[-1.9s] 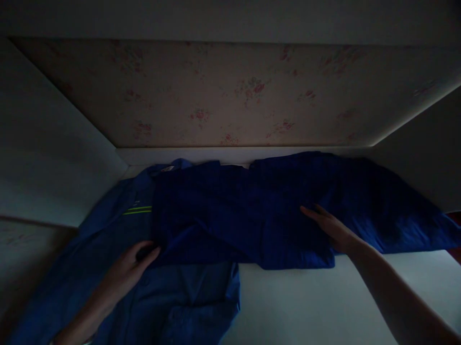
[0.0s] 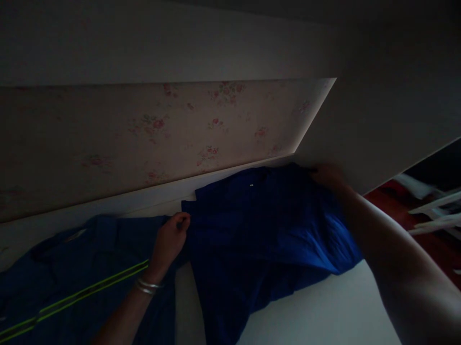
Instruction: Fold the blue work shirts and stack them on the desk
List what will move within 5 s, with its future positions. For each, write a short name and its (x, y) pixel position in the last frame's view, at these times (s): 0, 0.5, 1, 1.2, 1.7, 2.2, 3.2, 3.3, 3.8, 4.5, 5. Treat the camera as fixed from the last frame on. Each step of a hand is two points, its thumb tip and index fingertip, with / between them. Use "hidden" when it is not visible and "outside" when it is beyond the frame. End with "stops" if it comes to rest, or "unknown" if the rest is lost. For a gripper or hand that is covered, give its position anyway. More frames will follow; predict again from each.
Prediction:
dark blue work shirt with wide reflective stripe: (259, 240) (254, 232) (293, 227) stops
lighter blue work shirt with thin yellow stripes: (83, 302) (83, 302) (83, 302) (83, 302) (83, 302) outside outside (165, 332) outside outside outside
left hand: (190, 217)/(191, 217) (201, 210)/(199, 202) (250, 286)/(246, 255) (243, 307)/(240, 272) outside unknown
right hand: (309, 168)/(311, 168) (297, 160)/(301, 152) (285, 210)/(283, 199) (286, 216)/(285, 203) outside (146, 321)/(160, 278) (233, 229)/(235, 207) (214, 237)/(211, 217) (203, 242)/(205, 226) stops

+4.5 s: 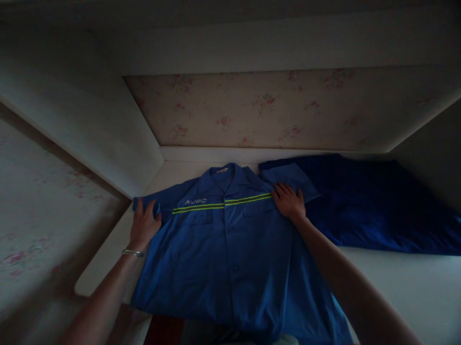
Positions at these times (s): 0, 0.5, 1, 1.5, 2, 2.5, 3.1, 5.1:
lighter blue work shirt with thin yellow stripes: (229, 249) (228, 250) (226, 238) (228, 238) (227, 249) stops
left hand: (160, 214)/(154, 202) (157, 215)/(162, 205) (214, 167)/(210, 167) (214, 166)/(208, 160) (177, 196)/(173, 190) (164, 196)/(159, 188) (174, 199)/(171, 190) (131, 223)/(131, 224)

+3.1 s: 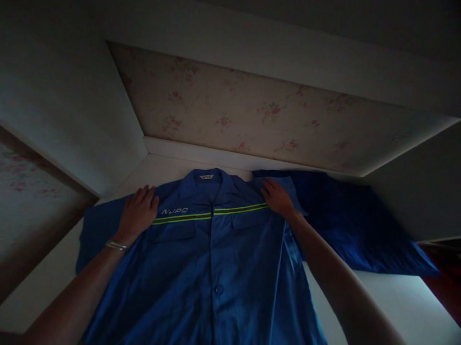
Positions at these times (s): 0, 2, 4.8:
left hand: (157, 201)/(153, 189) (95, 228)/(94, 229) unknown
right hand: (266, 190)/(265, 183) (285, 193)/(283, 189) unknown

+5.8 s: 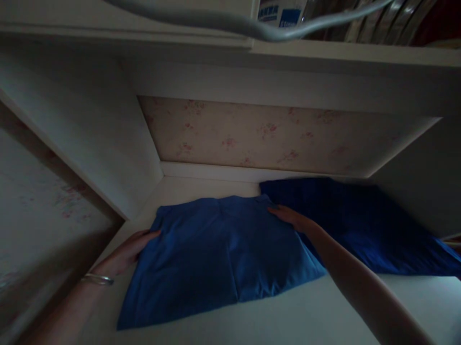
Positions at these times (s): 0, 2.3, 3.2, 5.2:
lighter blue work shirt with thin yellow stripes: (220, 254) (347, 229) (347, 229) (331, 223)
right hand: (266, 206)/(266, 212) (285, 278)/(274, 271) (284, 277)/(275, 271) (396, 219)/(402, 218)

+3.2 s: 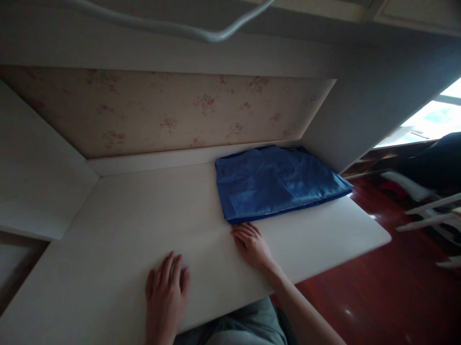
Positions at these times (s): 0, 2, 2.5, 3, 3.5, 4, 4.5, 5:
lighter blue work shirt with thin yellow stripes: (277, 182) (271, 181) (281, 214) (290, 225) (264, 233) (149, 267) (149, 252) (144, 230)
left hand: (185, 271)/(182, 257) (228, 183)/(226, 182) (242, 239)/(236, 248) (248, 208)/(245, 197) (196, 214)/(199, 209) (56, 215)/(29, 219) (158, 194)/(152, 187) (145, 190)/(140, 182)
right hand: (236, 237)/(228, 235) (315, 167)/(319, 165) unknown

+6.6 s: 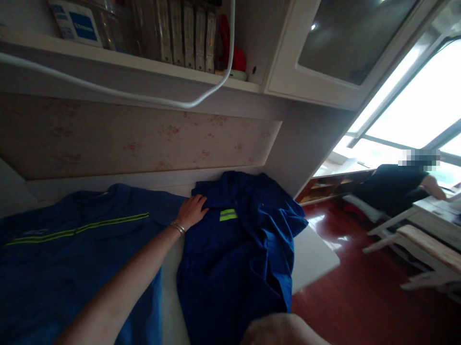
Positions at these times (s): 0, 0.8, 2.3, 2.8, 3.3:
dark blue work shirt with wide reflective stripe: (241, 249) (237, 259) (104, 306) (60, 319) (52, 333)
left hand: (208, 209)/(208, 200) (200, 178)/(200, 179) unknown
right hand: outside (267, 254)/(262, 252) (253, 145)/(252, 139) (162, 208)/(168, 192) (179, 220)/(190, 203)

